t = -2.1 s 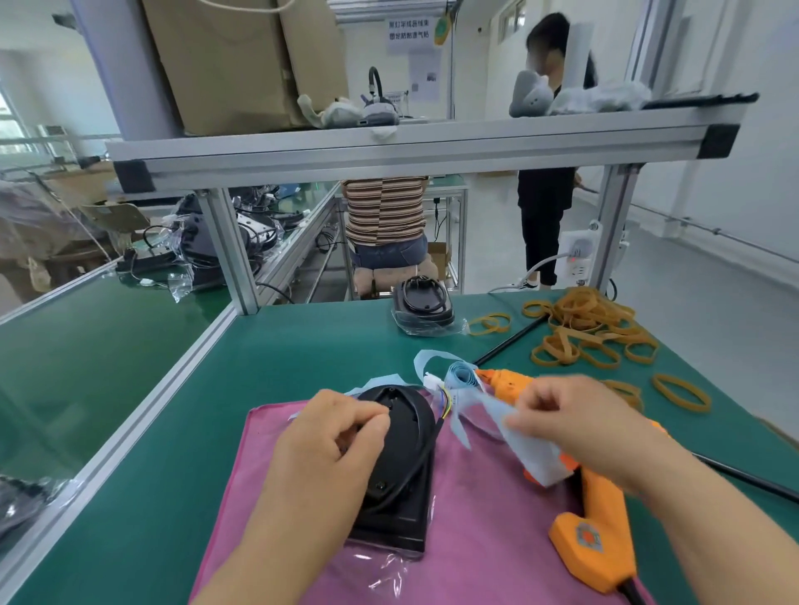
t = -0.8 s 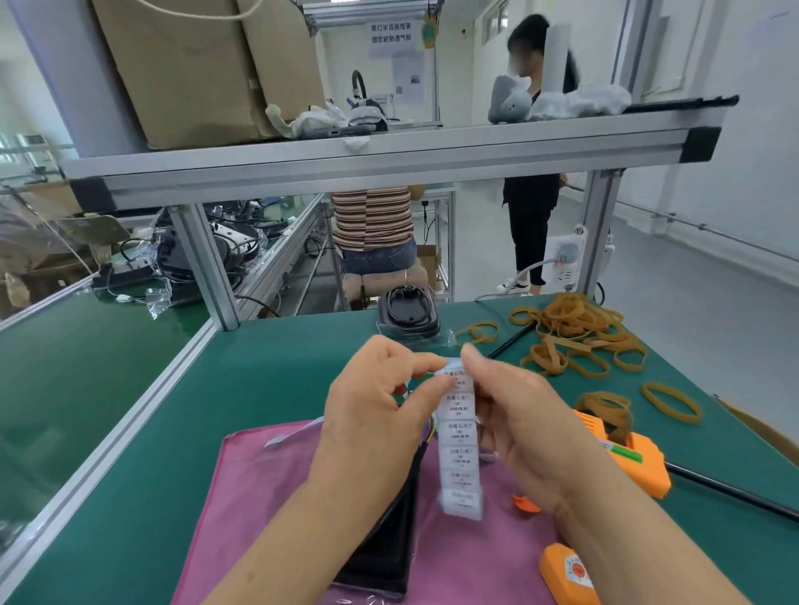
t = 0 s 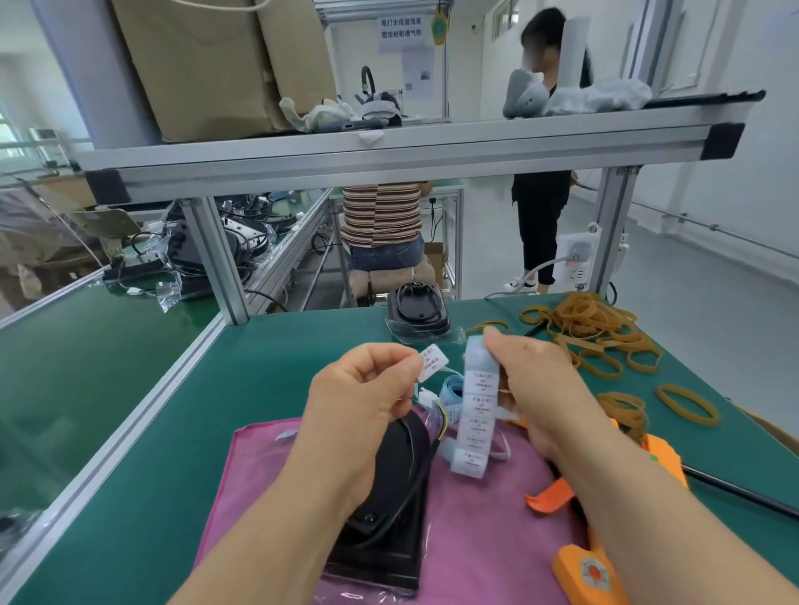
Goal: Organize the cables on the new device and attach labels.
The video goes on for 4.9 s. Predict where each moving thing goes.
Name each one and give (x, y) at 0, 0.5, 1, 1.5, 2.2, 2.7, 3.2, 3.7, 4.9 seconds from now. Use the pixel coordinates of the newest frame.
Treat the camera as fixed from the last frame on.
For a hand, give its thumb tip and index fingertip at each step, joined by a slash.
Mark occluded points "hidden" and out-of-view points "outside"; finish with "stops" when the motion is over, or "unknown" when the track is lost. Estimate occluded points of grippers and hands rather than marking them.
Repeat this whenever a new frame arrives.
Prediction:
black and red tail light with cable: (385, 499) (385, 499) (353, 503) (354, 504) (346, 514) stops
blue strip of labels: (477, 405) (446, 404) (485, 407) stops
small white label: (431, 362) (375, 441) (376, 452) (365, 434) (345, 419) (367, 418) (369, 416) (377, 418) (374, 465)
left hand: (421, 361)/(420, 362) (367, 435)/(368, 412) (371, 436)/(373, 406) (362, 422)/(365, 396) (335, 417)/(337, 396) (361, 413)/(361, 390) (361, 408)/(362, 386) (370, 411)/(370, 389) (370, 453)/(367, 417)
right hand: (482, 328)/(479, 357) (436, 394)/(444, 363) (420, 434)/(419, 419) (423, 442)/(420, 431) (406, 447)/(408, 429) stops

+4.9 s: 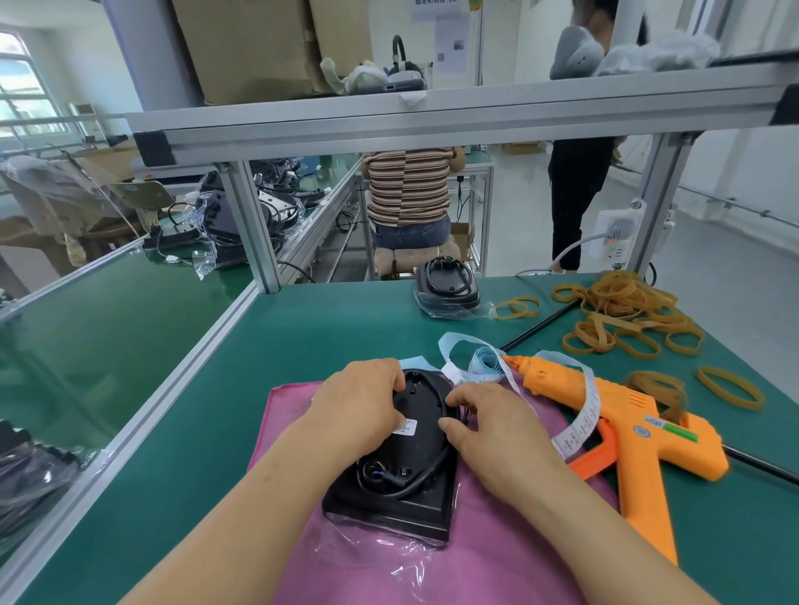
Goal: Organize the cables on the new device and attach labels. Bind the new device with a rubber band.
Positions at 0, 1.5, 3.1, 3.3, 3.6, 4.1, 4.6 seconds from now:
black and red tail light with cable: (397, 457) (430, 440) hidden hidden (420, 430) (415, 432) (414, 433)
tan rubber band: hidden hidden hidden hidden (456, 293) (415, 319) (429, 304)
tan rubber band: hidden hidden hidden hidden (461, 299) (421, 326) (426, 347)
left hand: (402, 415)/(399, 381) (412, 408)/(378, 388) unknown
right hand: (436, 412)/(439, 394) (420, 365)/(430, 364) unknown

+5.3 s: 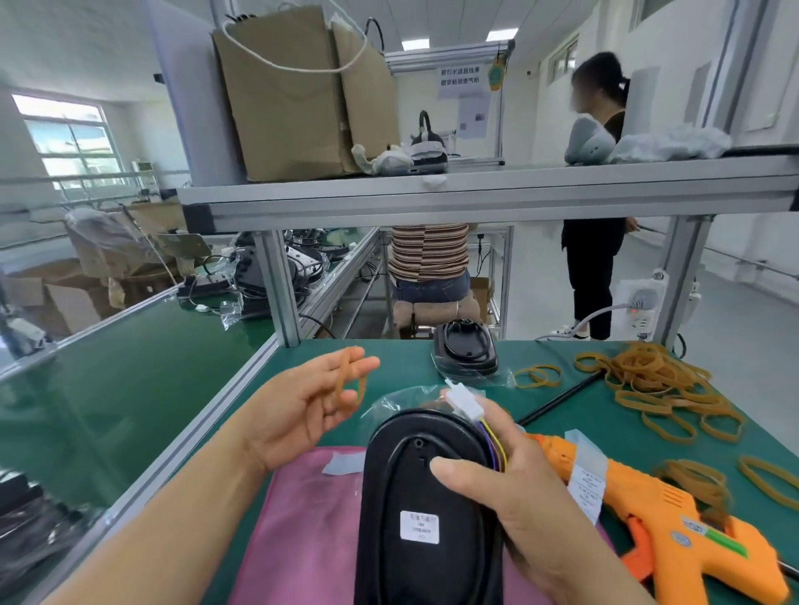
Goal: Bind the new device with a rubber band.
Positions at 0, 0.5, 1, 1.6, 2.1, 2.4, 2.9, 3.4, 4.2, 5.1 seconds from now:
black and red tail light with cable: (428, 518) (424, 517) (417, 519) (425, 540) (427, 540) (430, 540) (435, 536) (439, 539) (427, 526) (418, 509)
small white label: (419, 526) (415, 516) (409, 525) (421, 537) (422, 543) (424, 544) (429, 542) (432, 544) (421, 535) (418, 466)
tan rubber band: (348, 380) (316, 451) (361, 457) (421, 450) (423, 427) (439, 456) (497, 456) (490, 484) (418, 484) (410, 409)
left hand: (347, 372)/(367, 359) (333, 455)/(364, 419) (387, 508)/(393, 380) (477, 495)/(449, 388) (459, 496)/(455, 431) (467, 495)/(464, 415) (474, 482)/(461, 423) (468, 495)/(464, 424) (327, 386)/(385, 405) (371, 524)/(367, 431)
right hand: (432, 478)/(454, 390) (425, 469)/(426, 402) (414, 470)/(390, 403) (436, 475)/(397, 401) (408, 439)/(437, 440) (436, 430)/(458, 450) (533, 426)/(540, 418) (489, 469)/(511, 463) (441, 496)/(429, 429) (437, 421)/(425, 432)

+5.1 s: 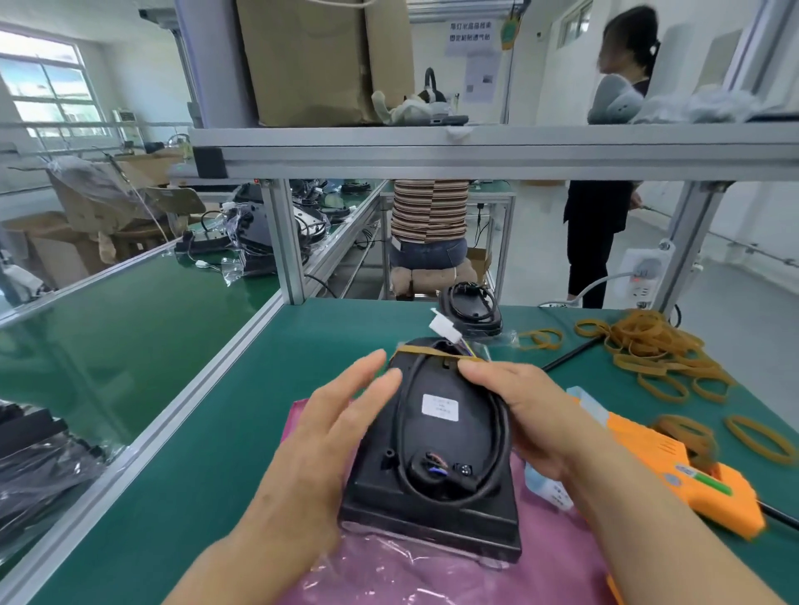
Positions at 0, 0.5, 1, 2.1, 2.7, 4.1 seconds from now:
black and red tail light with cable: (437, 447) (413, 410) (418, 482) (426, 495) (426, 495) (441, 456)
tan rubber band: (437, 353) (428, 476) (428, 570) hidden (437, 557) (446, 544)
tan rubber band: hidden hidden (542, 338) (498, 346) (413, 401) (358, 377)
left hand: (396, 456)/(399, 369) (416, 437)/(407, 391) (392, 393)/(385, 441) (356, 372)/(371, 377) (436, 351)/(438, 374) (395, 407)/(394, 326)
right hand: (456, 368)/(442, 380) (483, 342)/(449, 386) (438, 423)/(436, 428) (516, 343)/(518, 352) (419, 359)/(425, 343) (449, 405)/(476, 368)

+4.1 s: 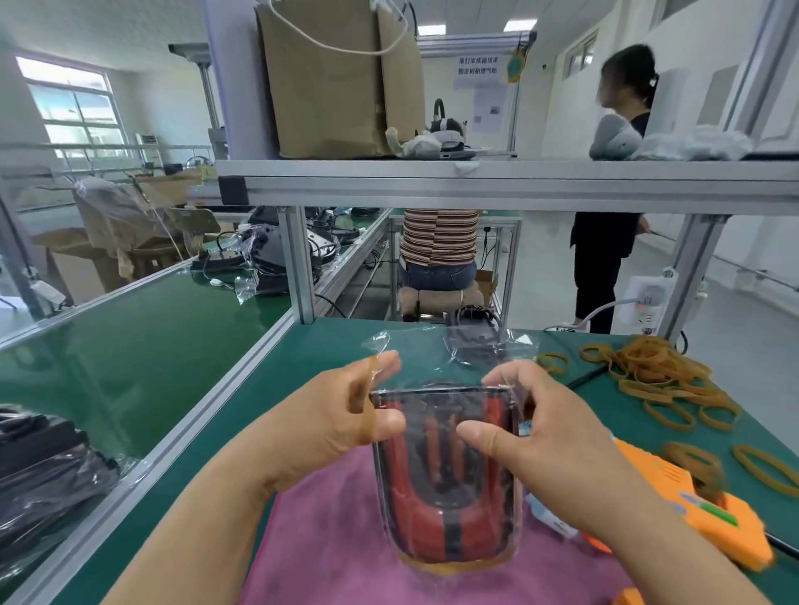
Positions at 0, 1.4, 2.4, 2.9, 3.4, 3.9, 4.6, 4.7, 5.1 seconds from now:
black and red tail light with cable: (447, 476) (438, 498) (465, 502) (466, 504) (461, 504) (466, 501) (475, 500) (463, 498) (456, 492)
tan rubber band: (452, 565) (457, 582) (464, 595) (463, 597) (462, 599) (468, 596) (468, 593) (463, 591) (468, 586)
tan rubber band: (371, 397) (410, 398) (488, 419) (502, 477) (495, 495) (493, 487) (490, 485) (477, 484) (467, 472)
left hand: (404, 426)/(403, 348) (442, 450)/(457, 381) (452, 486)/(466, 387) (456, 494)/(476, 412) (443, 497)/(466, 429) (447, 481)/(464, 418) (454, 478)/(457, 407) (438, 474)/(446, 409) (424, 463)/(435, 408)
right hand: (455, 426)/(481, 391) (411, 423)/(430, 449) (557, 384)/(543, 279) (543, 427)/(535, 366) (535, 443)/(525, 393) (550, 445)/(525, 449) (560, 434)/(521, 461) (547, 449)/(515, 439) (545, 449)/(519, 443)

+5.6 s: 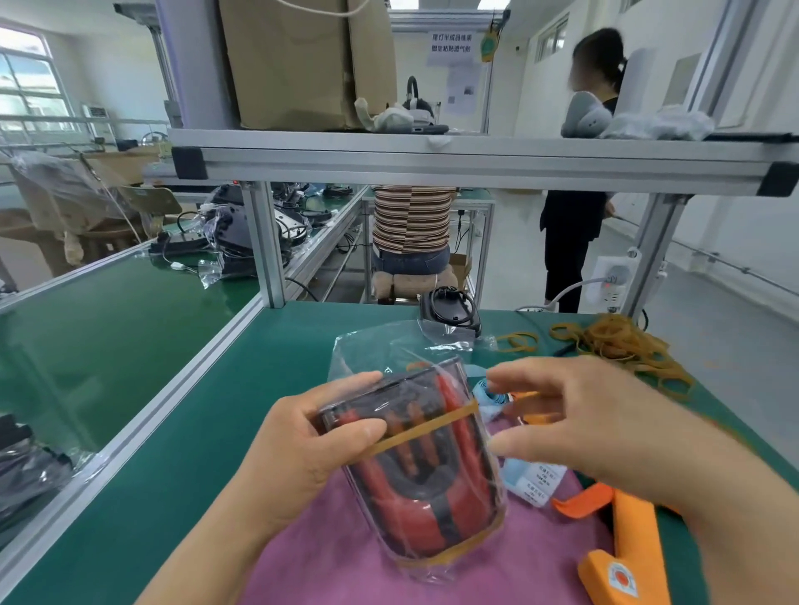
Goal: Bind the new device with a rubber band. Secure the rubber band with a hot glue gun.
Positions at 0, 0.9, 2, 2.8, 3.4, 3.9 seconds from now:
black and red tail light with cable: (418, 464) (415, 476) (412, 495) stops
orange hot glue gun: (630, 505) (630, 505) (678, 506) (774, 401) outside (672, 568)
tan rubber band: (452, 551) (408, 419) (408, 425) (406, 421) (408, 423) (395, 421)
tan rubber band: (418, 429) hidden (411, 492) stops
left hand: (382, 435)/(390, 373) (402, 505)/(407, 458) (365, 424)/(374, 442) stops
right hand: (482, 447)/(472, 378) (443, 509)/(428, 440) (620, 509)/(647, 518) (733, 490)/(778, 427) (741, 471)/outside outside/(628, 494)

